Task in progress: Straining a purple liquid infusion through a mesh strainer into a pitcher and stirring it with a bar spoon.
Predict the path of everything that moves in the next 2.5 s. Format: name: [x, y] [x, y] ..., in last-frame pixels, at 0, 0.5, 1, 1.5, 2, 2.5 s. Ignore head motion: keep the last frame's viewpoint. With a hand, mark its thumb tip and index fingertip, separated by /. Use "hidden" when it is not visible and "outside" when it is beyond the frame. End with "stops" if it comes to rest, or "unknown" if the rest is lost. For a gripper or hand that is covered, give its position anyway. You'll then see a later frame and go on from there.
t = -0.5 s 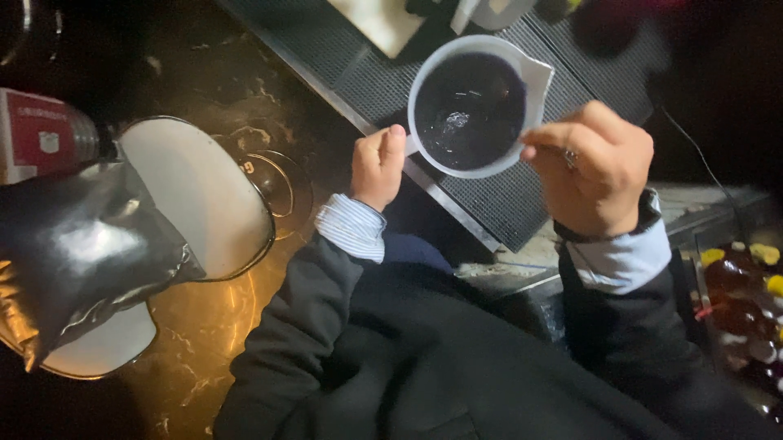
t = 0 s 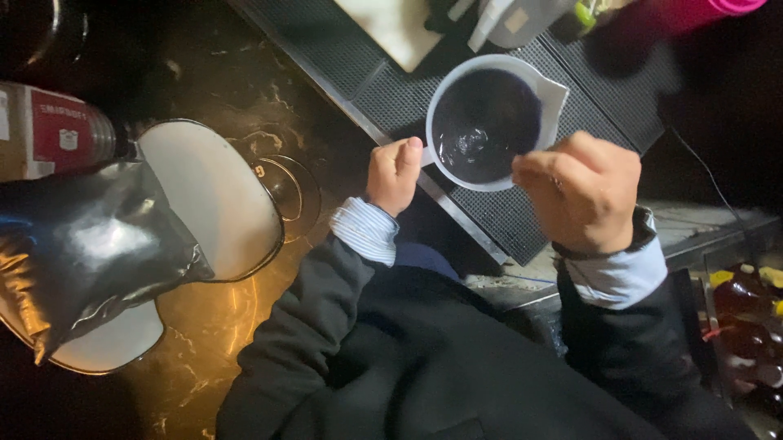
metal bar spoon: [515, 166] [521, 160] [527, 156] [546, 154] stops
right hand: [516, 157]/[520, 167] [519, 150]/[528, 151] [527, 143]/[532, 150] [559, 142]/[555, 154] [559, 143]/[556, 157] [559, 138]/[551, 146]

